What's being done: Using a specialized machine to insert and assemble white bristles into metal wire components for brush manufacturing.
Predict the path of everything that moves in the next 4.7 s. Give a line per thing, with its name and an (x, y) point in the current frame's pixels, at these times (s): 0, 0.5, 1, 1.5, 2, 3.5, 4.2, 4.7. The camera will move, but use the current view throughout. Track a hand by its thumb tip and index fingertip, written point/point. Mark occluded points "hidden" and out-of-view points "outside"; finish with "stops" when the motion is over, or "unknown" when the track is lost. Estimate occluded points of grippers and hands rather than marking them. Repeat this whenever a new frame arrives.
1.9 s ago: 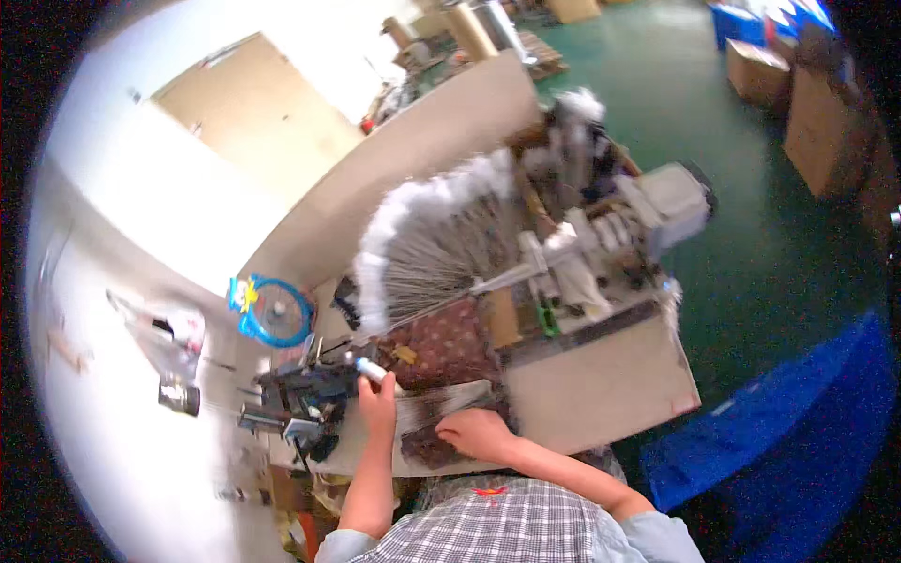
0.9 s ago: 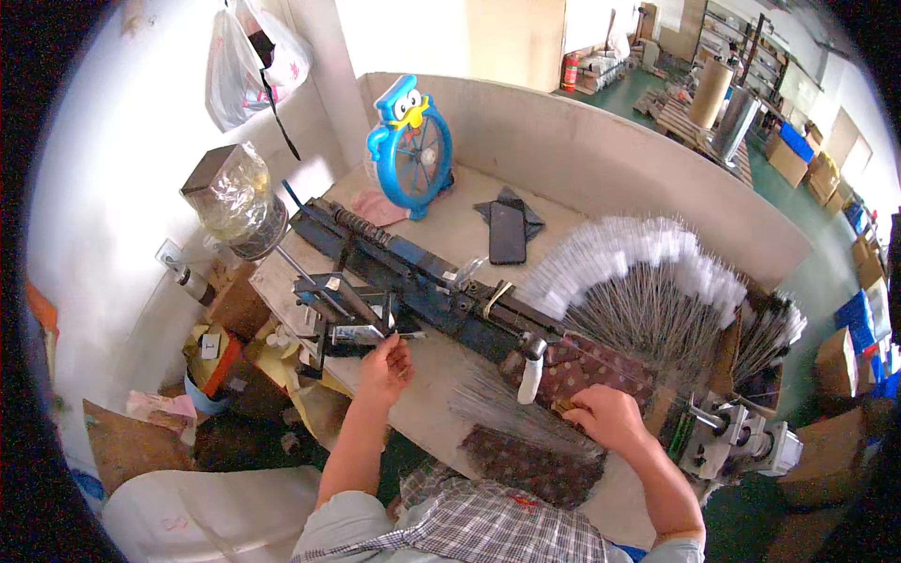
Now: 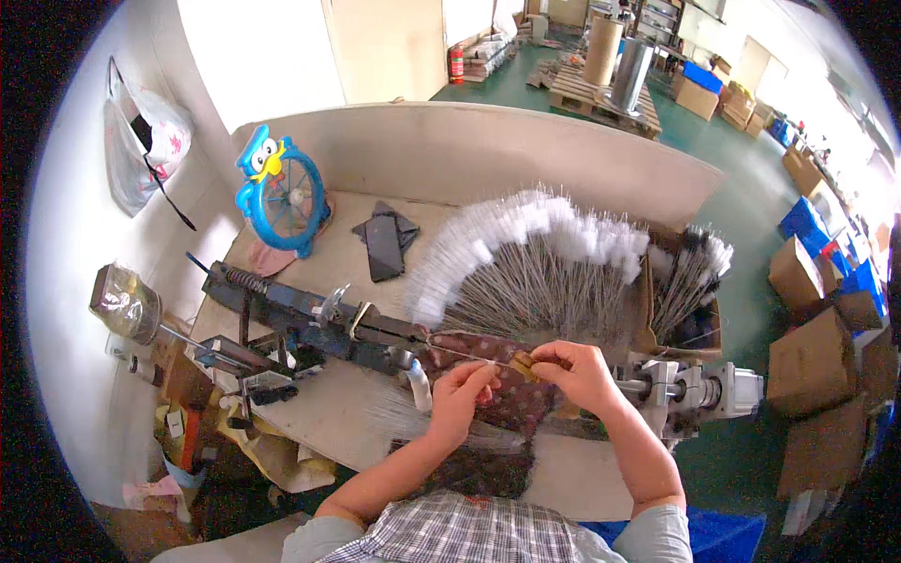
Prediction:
small yellow brass tool: (524, 367) (461, 337) (462, 355) hidden hidden (454, 361) stops
white bristle tuft: (491, 365) (450, 347) (446, 349) (446, 348) (448, 350) (468, 358) stops
black metal lever: (237, 422) (237, 422) (237, 422) (237, 422) (237, 422) (237, 422) (208, 424) (238, 422)
left hand: (488, 369)/(496, 370) (454, 356)/(461, 362) (438, 348)/(462, 355) (442, 356)/(448, 362) (451, 358)/(455, 350) (444, 351)/(474, 345) (229, 401)/(240, 407) (390, 392)/(398, 388)
right hand: (535, 371)/(536, 359) (472, 339)/(476, 331) (467, 353)/(466, 345) (463, 364)/(462, 339) (463, 371)/(466, 339) (510, 373)/(513, 365) (519, 428)/(521, 416) (505, 428)/(506, 422)

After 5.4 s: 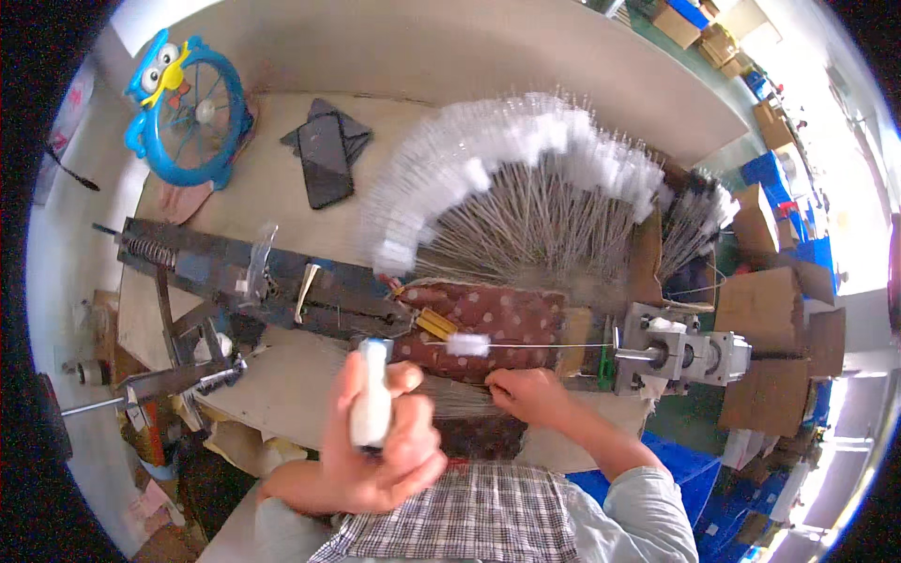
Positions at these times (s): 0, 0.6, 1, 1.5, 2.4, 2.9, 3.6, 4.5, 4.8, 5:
white lever handle: (372, 396) (356, 398) (356, 398) (356, 398) (356, 398) (374, 395) (394, 367) stops
small yellow brass tool: (436, 325) (436, 325) (436, 325) (436, 325) (436, 325) (428, 324) (418, 323) (446, 351) (512, 329) (514, 330)
metal brush wire: (528, 345) (528, 345) (510, 302) hidden hidden hidden hidden hidden hidden hidden
metal brush wire: hidden hidden (565, 403) (590, 325) (535, 371) (566, 383) (567, 369) (595, 368) stops
white bristle tuft: (467, 343) (467, 343) (449, 296) hidden hidden hidden hidden hidden hidden hidden
white bristle tuft: hidden hidden hidden hidden hidden hidden hidden hidden (419, 358) (481, 323)
left hand: (353, 351)/(406, 389) (456, 410)/(470, 412) (573, 319)/(574, 318) (511, 357)/(512, 347) (426, 392)/(420, 379) (337, 339)/(380, 340) (417, 357)/(402, 358) (244, 356)/(250, 355) (419, 372)/(432, 370) (478, 335)/(487, 334)
right hand: (494, 391)/(492, 380) (539, 400)/(534, 382) (585, 399)/(575, 385) (648, 369)/(641, 357) (553, 351)/(548, 336) (413, 314)/(420, 309) (442, 335)/(430, 318) (443, 367)/(457, 347) (540, 336)/(529, 319) (538, 342)/(533, 319)

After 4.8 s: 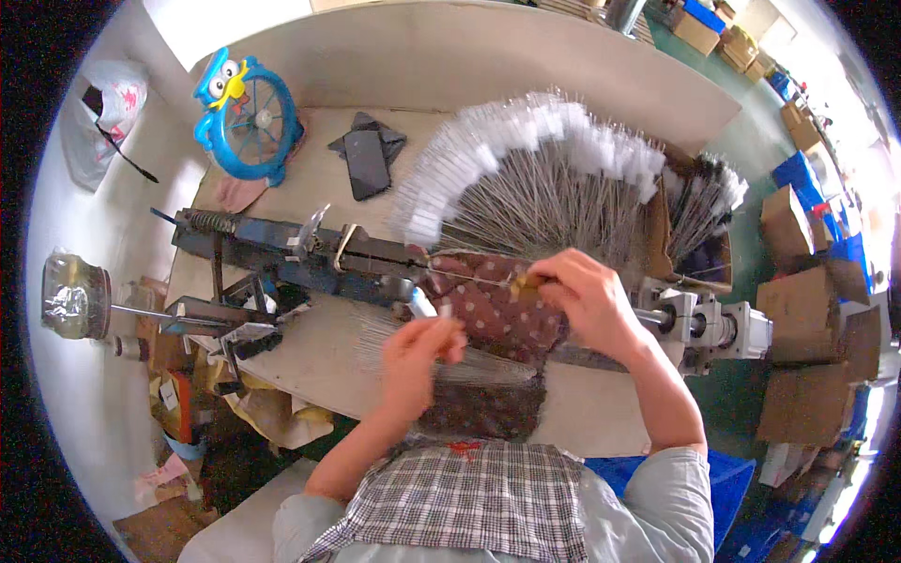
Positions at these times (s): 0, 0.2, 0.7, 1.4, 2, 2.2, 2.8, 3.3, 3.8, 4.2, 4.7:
small yellow brass tool: (525, 284) (527, 290) (522, 292) (467, 286) hidden hidden hidden hidden hidden (457, 287) (457, 287)
white bristle tuft: (445, 312) (520, 284) (468, 270) (450, 270) (454, 274) (434, 277) (443, 276) (444, 280) (448, 278) (472, 284) (472, 284)
left hand: (443, 324)/(456, 326) (497, 293)/(506, 294) (458, 285)/(465, 285) (414, 276)/(447, 273) (456, 281)/(458, 282) (445, 288)/(451, 287) (446, 278)/(453, 280) (445, 282)/(453, 278) (449, 282)/(457, 274) (402, 284)/(456, 272) (260, 358)/(273, 355)
right hand: (549, 289)/(538, 272) (550, 298)/(546, 279) (542, 295)/(543, 280) (456, 287)/(462, 260) (488, 297)/(483, 277) (476, 298)/(469, 273) (471, 294)/(467, 270) (482, 297)/(481, 275) (498, 294)/(500, 267) (513, 304)/(511, 292) (489, 355)/(476, 344)

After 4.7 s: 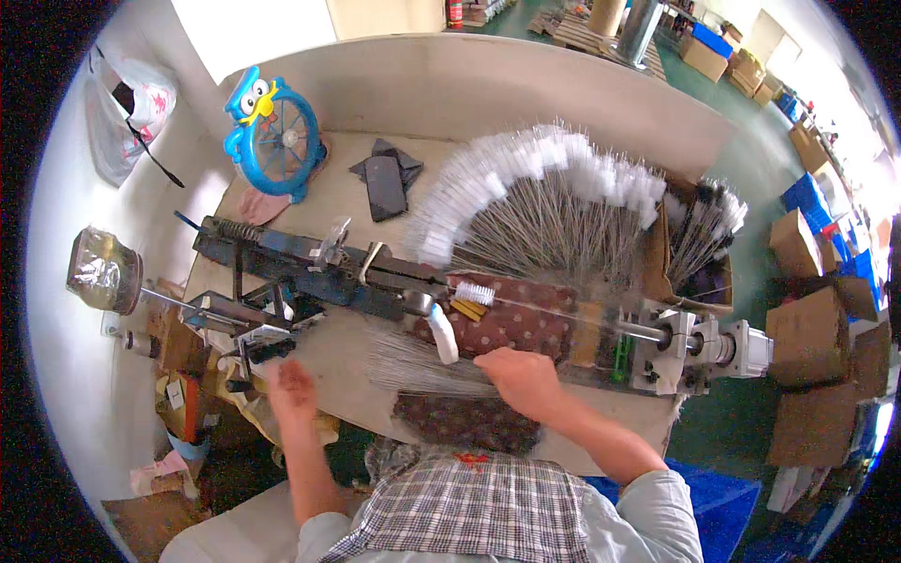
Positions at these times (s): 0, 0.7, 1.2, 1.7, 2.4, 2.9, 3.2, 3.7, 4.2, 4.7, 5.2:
white lever handle: (442, 335) (450, 341) (349, 312) (414, 335) (391, 328) (375, 324) (453, 339) (436, 330) stops
small yellow brass tool: (467, 307) (467, 307) (467, 307) (467, 307) (467, 307) (467, 307) (467, 307) (467, 307) (476, 330) (499, 324) (533, 312)
metal brush wire: (535, 308) (535, 308) (535, 308) (478, 272) hidden hidden hidden hidden hidden hidden hidden
metal brush wire: hidden hidden (691, 289) (563, 272) (550, 298) (574, 318) (560, 316) (584, 317) stops
white bristle tuft: hidden hidden hidden hidden hidden hidden hidden hidden hidden (324, 330) (511, 309)
left hand: (273, 366)/(286, 365) (451, 337)/(455, 330) (461, 380)/(480, 409) (540, 293)/(536, 294) (501, 253)/(502, 245) (395, 325)/(419, 340) (452, 330)/(439, 347) (456, 331)/(450, 332) (308, 329)/(323, 333) (324, 339)/(328, 341) (508, 316)/(515, 318)
right hand: (492, 372)/(481, 361) (545, 382)/(537, 371) (655, 339)/(649, 322) (602, 300)/(601, 294) (593, 325)/(592, 315) (450, 295)/(455, 291) (450, 295)/(457, 292) (486, 344)/(474, 331) (491, 334)/(482, 324) (520, 323)/(505, 310) (549, 316)/(548, 303)

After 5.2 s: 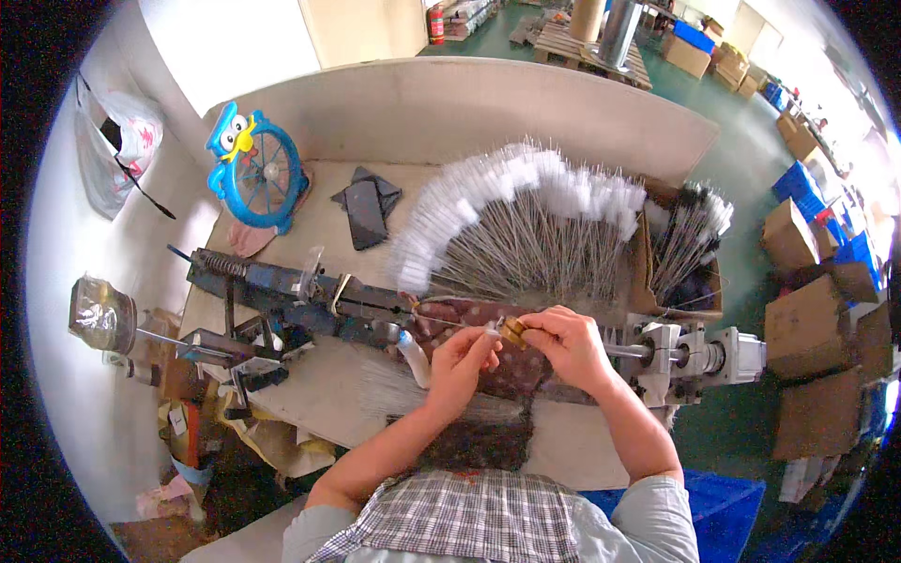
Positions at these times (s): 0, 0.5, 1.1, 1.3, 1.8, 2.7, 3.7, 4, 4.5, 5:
white lever handle: (414, 359) (414, 359) (414, 359) (414, 359) (414, 359) (414, 359) (414, 359) (414, 359) (414, 359) (343, 344)
small yellow brass tool: (512, 332) (438, 307) (450, 326) hidden hidden hidden (444, 330) stops
white bristle tuft: (493, 329) (439, 315) (431, 317) (435, 317) (430, 318) (439, 317) (454, 322) stops
left hand: (488, 338)/(495, 338) (436, 323)/(445, 328) (411, 319)/(435, 314) (435, 328)/(443, 326) (439, 328)/(442, 326) (441, 324)/(449, 322) (263, 388)/(274, 386) (216, 392)/(231, 392) (336, 365)/(345, 356) (340, 361)/(382, 384)
right hand: (527, 337)/(525, 323) (464, 312)/(466, 298) (440, 328)/(446, 305) (459, 336)/(449, 315) (459, 335)/(451, 315) (464, 335)/(463, 314) (514, 403)/(514, 393) (504, 405)/(509, 395) (525, 394)/(526, 389) (545, 400)/(541, 387)

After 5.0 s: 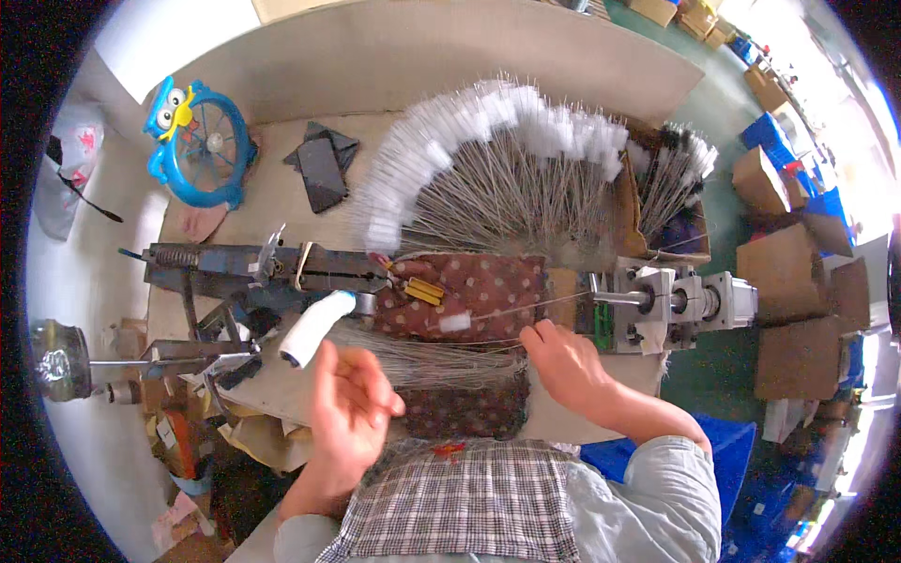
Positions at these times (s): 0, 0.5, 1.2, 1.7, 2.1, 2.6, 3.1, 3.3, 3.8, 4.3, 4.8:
white lever handle: (315, 328) (392, 335) (392, 335) (392, 335) (392, 335) (406, 327) (392, 317) (397, 328) stops
small yellow brass tool: (424, 291) (424, 291) (424, 291) (424, 291) (424, 291) (418, 292) (413, 293) (420, 304) (439, 315) (480, 278) (492, 292)
metal brush wire: (514, 310) (505, 276) (434, 238) hidden hidden hidden hidden hidden hidden hidden hidden
metal brush wire: hidden (554, 204) (539, 241) (539, 256) (445, 301) (520, 300) (525, 288) (458, 292) stops
white bristle tuft: (455, 322) (466, 299) (374, 231) hidden hidden hidden hidden hidden hidden hidden hidden
white bristle tuft: hidden hidden hidden hidden hidden hidden hidden hidden (276, 332) (433, 293) (462, 276)
left hand: (315, 347)/(366, 366) (551, 303)/(550, 284) (490, 244)/(487, 246) (426, 211)/(422, 215) (454, 338)/(464, 359) (418, 319)/(409, 331) (425, 320)/(408, 321) (403, 333)/(379, 332) (263, 344)/(271, 345) (430, 306)/(444, 312) (460, 290)/(467, 288)
right hand: (538, 356)/(533, 343) (632, 270)/(621, 260) (572, 280)/(570, 274) (570, 287)/(569, 279) (454, 291)/(454, 282) (409, 280)/(414, 276) (440, 302)/(428, 291) (440, 313)/(422, 302) (458, 317)/(439, 305) (495, 285)/(489, 267) (510, 297)/(502, 277)

